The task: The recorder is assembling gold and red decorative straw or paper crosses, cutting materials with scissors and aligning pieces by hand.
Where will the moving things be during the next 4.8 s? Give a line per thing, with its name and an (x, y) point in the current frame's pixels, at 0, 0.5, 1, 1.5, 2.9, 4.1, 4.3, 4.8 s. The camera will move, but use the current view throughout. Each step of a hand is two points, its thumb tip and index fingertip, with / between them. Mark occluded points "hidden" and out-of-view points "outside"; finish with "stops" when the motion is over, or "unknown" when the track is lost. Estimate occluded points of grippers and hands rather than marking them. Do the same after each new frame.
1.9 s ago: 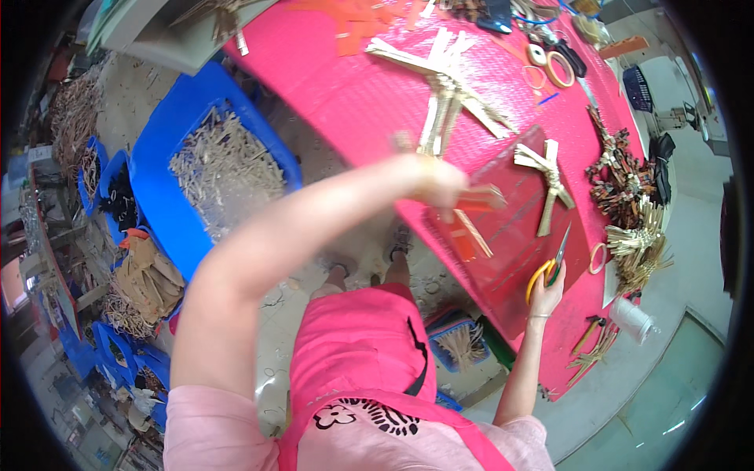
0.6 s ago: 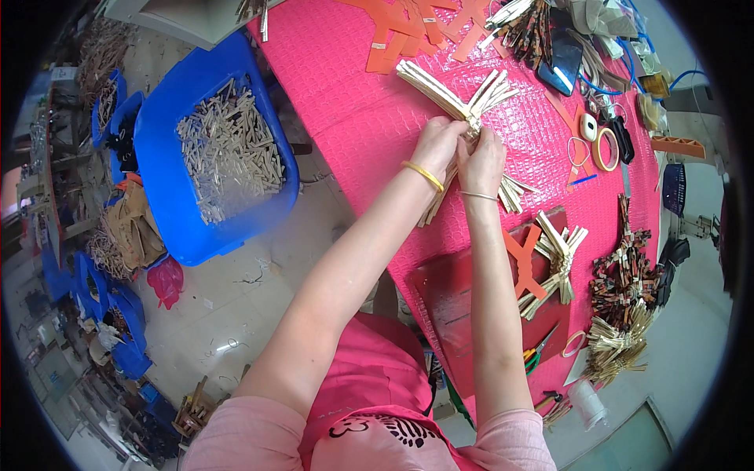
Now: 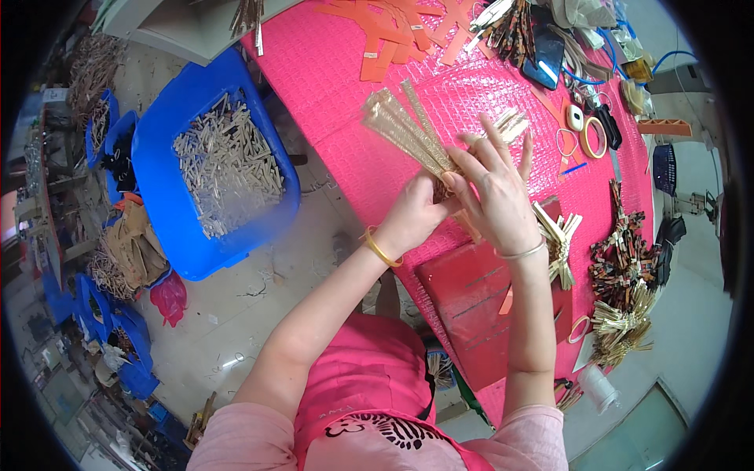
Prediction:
large gold strip cross bundle: (445, 179) (402, 212) (407, 239) (417, 247) (404, 264) (160, 296) (148, 291) (143, 284)
orange cross-shaped template: (507, 301) (507, 301) (543, 266) (421, 240) (398, 272) (164, 299) (152, 295) (147, 288)
yellow and green scissors: (519, 373) (519, 373) (519, 373) (519, 373) (538, 342) (203, 306) (208, 288) (143, 273)
left hand: (464, 192)/(460, 176) (415, 206)/(423, 200) (417, 226)/(423, 221) (410, 238)/(429, 222) (396, 242)/(408, 232) (171, 285)/(190, 272) (159, 281)/(174, 270) (157, 274)/(171, 264)
right hand: (456, 173)/(463, 147) (526, 250)/(541, 232) (516, 288)/(537, 260) (420, 260)/(441, 223) (534, 339)/(554, 324) (230, 293)/(246, 297) (235, 293)/(250, 257) (165, 283)/(201, 248)

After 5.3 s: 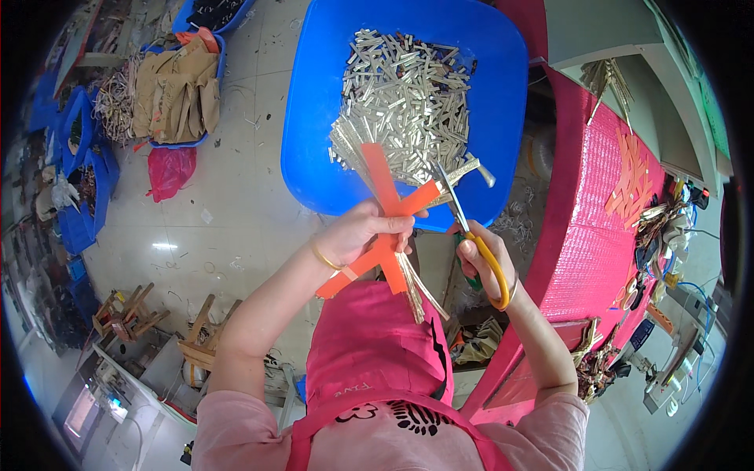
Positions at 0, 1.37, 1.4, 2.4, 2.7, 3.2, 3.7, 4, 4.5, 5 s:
large gold strip cross bundle: (389, 226) (397, 218) (396, 215) (370, 163) (369, 161) (397, 195) (402, 284) (410, 309) (391, 229) (388, 236)
orange cross-shaped template: (386, 233) (388, 249) (387, 247) (352, 161) (352, 160) (378, 183) (391, 280) (390, 309) (378, 228) (374, 237)
yellow and green scissors: (471, 240) (462, 197) (460, 193) (451, 207) (443, 211) (487, 188) (465, 258) (427, 293) (523, 319) (496, 266)
left hand: (414, 219)/(425, 216) (397, 271)/(393, 270) (398, 266)/(394, 267) (340, 131)/(351, 121) (334, 132)/(347, 123) (365, 153)/(382, 136) (402, 329)/(419, 254) (397, 334)/(419, 295) (420, 234)/(421, 236) (414, 237)/(417, 237)
right hand: (460, 241)/(453, 237) (460, 219)/(461, 205) (461, 211)/(464, 201) (456, 216)/(429, 198) (435, 209)/(425, 211) (427, 195)/(451, 147) (422, 282)/(423, 223) (410, 314)/(393, 260) (529, 345)/(503, 283) (501, 295)/(472, 242)

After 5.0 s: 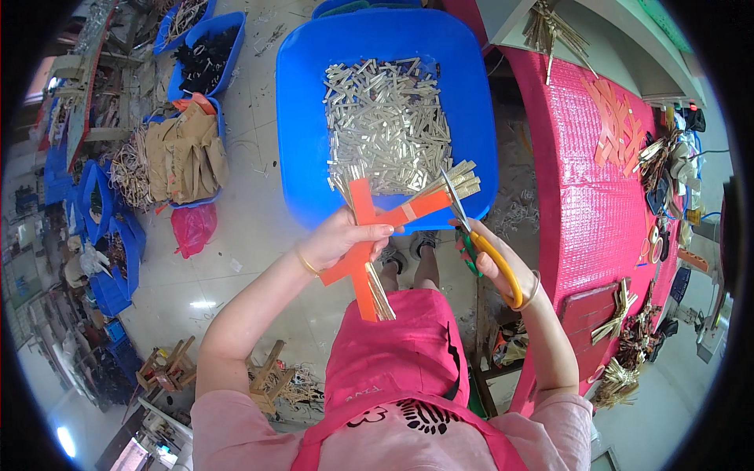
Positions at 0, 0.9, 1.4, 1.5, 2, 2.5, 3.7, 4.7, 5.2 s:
large gold strip cross bundle: (370, 233) (355, 205) (531, 248) (561, 277) (616, 303) (607, 301) (609, 317) (608, 210) (620, 232)
small gold strip cross bundle: (620, 314) (620, 314) (620, 314) (620, 314) (620, 314) (620, 314) (607, 321) (608, 210) (621, 230)
orange cross-shaped template: (363, 239) (351, 205) (515, 250) (544, 274) (609, 304) (583, 361) (589, 356) (631, 143) (631, 143)
yellow and green scissors: (471, 235) (509, 221) (603, 228) stops
left hand: (391, 228)/(399, 230) (377, 200)/(381, 204) (533, 275)/(528, 264) (555, 298)/(554, 286) (611, 312)/(604, 309) (608, 300)/(598, 303) (612, 331)/(612, 312) (619, 231)/(614, 208) (615, 258)/(617, 248)
right hand: (479, 261)/(455, 225) (505, 222)/(518, 208) (562, 277)/(582, 254) (555, 302)/(568, 282) (601, 327)/(593, 324) (566, 382)/(561, 381) (585, 354)/(593, 353) (634, 166)/(640, 156) (626, 233)/(617, 222)

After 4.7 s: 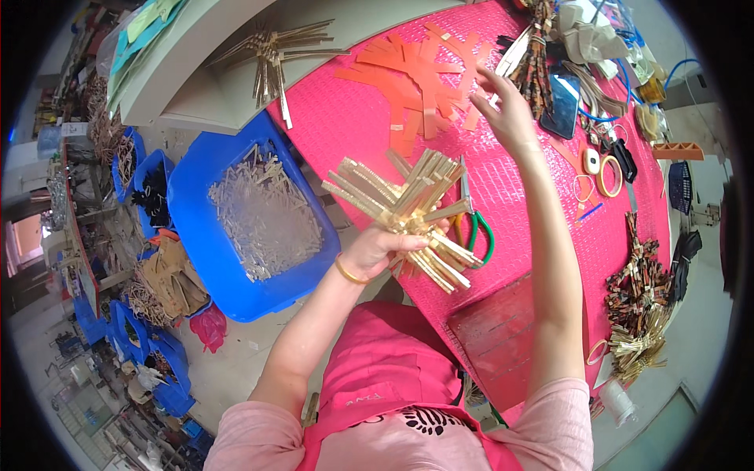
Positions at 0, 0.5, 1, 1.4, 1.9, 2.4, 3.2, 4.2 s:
large gold strip cross bundle: (406, 221) (479, 220) (527, 238) (544, 250) (502, 295) (528, 245) (564, 287) (559, 297)
small gold strip cross bundle: (412, 219) (489, 213) (540, 238) (559, 252) (515, 301) (545, 249) (576, 293) (567, 304)
rubber band: (583, 188) (583, 188) (579, 179) (569, 274) (570, 292) (534, 290) (556, 311) hidden
left hand: (426, 245)/(439, 202) (478, 261)/(492, 239) (538, 261)/(540, 242) (557, 275)/(562, 246) (513, 309)/(517, 296) (539, 279)/(546, 244) (550, 317)/(559, 305) (557, 320)/(548, 290)
right hand: (472, 107)/(484, 83) (476, 223)/(475, 205) (576, 190)/(581, 187) (571, 260)/(561, 240) (559, 341)/(543, 286) (521, 407)/(523, 347) (547, 288)/(562, 273) (576, 279)/(570, 266)

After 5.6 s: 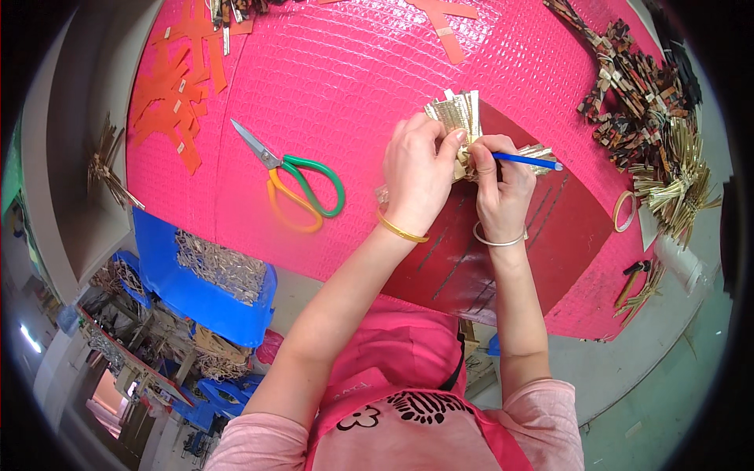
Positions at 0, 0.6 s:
right hand: (472, 145)/(475, 147) (469, 160)/(472, 164)

